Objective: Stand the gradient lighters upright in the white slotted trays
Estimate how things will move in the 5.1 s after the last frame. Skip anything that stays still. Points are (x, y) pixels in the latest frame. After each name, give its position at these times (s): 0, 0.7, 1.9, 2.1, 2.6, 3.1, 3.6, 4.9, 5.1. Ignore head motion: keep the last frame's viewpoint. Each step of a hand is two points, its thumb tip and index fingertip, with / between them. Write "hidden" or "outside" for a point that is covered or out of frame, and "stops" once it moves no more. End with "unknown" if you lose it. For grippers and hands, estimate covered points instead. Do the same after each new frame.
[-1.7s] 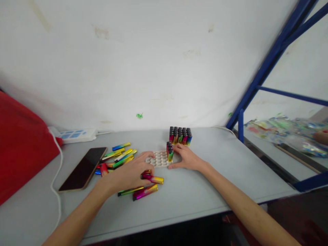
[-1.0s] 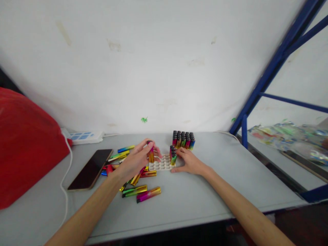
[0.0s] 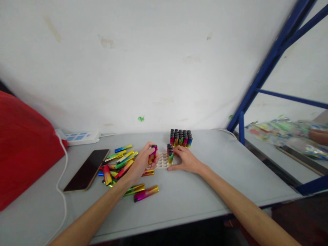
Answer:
magenta-gold gradient lighter: (153, 154) (170, 159) (172, 159) stops
silver-gold gradient lighter: (126, 156) (126, 156) (126, 156) (124, 157) (139, 145) (142, 154) (142, 154) (166, 149) (165, 149)
left hand: (157, 147)/(158, 154) (172, 162)/(175, 157) (126, 157)/(125, 158) (126, 159)/(125, 161) (142, 142)/(142, 146) (144, 138)/(149, 149) (148, 145)/(147, 155) (169, 150)/(167, 145) (168, 152)/(165, 146)

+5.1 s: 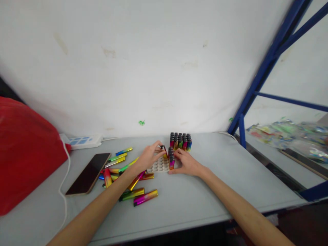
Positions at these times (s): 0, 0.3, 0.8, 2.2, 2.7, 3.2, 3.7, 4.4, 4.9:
blue-gold gradient lighter: (124, 151) (124, 151) (124, 151) (150, 158) (149, 155) (152, 155) (162, 151) (166, 154) (165, 155)
left hand: (167, 155)/(164, 150) (167, 158)/(166, 154) (128, 150)/(127, 147) (152, 152)/(150, 162) (157, 152)/(149, 163) (161, 154)/(156, 159) (165, 152)/(165, 150) (164, 159)/(162, 147) (131, 168)/(128, 167)

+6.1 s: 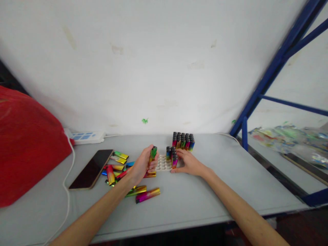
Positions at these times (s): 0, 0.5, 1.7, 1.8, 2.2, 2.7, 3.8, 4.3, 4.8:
green-gold gradient lighter: (153, 155) (153, 155) (168, 156) stops
green-gold gradient lighter: (120, 155) (120, 155) (120, 155) (122, 155) (124, 155) (133, 150) (156, 157) (150, 157) (166, 159)
left hand: (155, 145)/(156, 159) (157, 147)/(158, 156) (152, 153)/(153, 149) (134, 149)/(137, 146) (122, 158)/(121, 155) (133, 151)/(132, 144) (159, 148)/(163, 153) (153, 151)/(150, 161) (168, 158)/(168, 157)

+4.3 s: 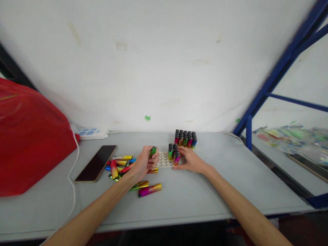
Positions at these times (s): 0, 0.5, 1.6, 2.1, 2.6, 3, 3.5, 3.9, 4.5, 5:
green-gold gradient lighter: (152, 153) (168, 156) (171, 156) (171, 156) (171, 156) (171, 156) (171, 156) (171, 156) hidden hidden
magenta-gold gradient lighter: (150, 190) (150, 190) (150, 190) (150, 167) (152, 148) (152, 155) (151, 155) (160, 151) (172, 159) (172, 159)
left hand: (155, 147)/(152, 158) (170, 155)/(170, 154) (156, 183)/(154, 178) (158, 171)/(159, 168) (156, 142)/(156, 149) (153, 145)/(155, 157) (153, 149)/(152, 157) (163, 150)/(162, 151) (173, 162)/(174, 158) (151, 154)/(151, 154)

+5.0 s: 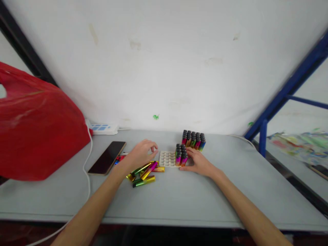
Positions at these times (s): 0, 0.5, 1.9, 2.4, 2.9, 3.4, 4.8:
blue-gold gradient lighter: (145, 157) (146, 157) (162, 155) (172, 146) (173, 150) stops
magenta-gold gradient lighter: (150, 170) (150, 170) (150, 170) (150, 170) (150, 170) (151, 167) (160, 150)
left hand: (158, 152)/(158, 152) (143, 159)/(142, 157) (164, 146)/(166, 157) (174, 146)/(175, 145) (174, 152)/(175, 149) (155, 170)/(149, 171) (162, 141)/(163, 150)

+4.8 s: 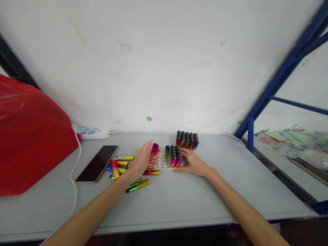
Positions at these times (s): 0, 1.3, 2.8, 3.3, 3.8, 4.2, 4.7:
magenta-gold gradient lighter: (154, 152) (168, 152) (168, 152) (168, 152) (168, 152) (168, 152) hidden
red-gold gradient lighter: hidden hidden (155, 148) (151, 155) (163, 153) (167, 156) (169, 154)
left hand: (156, 143)/(157, 153) (164, 153)/(163, 154) (158, 140)/(161, 145) (154, 148)/(152, 157) (165, 150)/(165, 152) (168, 155)/(169, 153) (167, 156)/(169, 155)

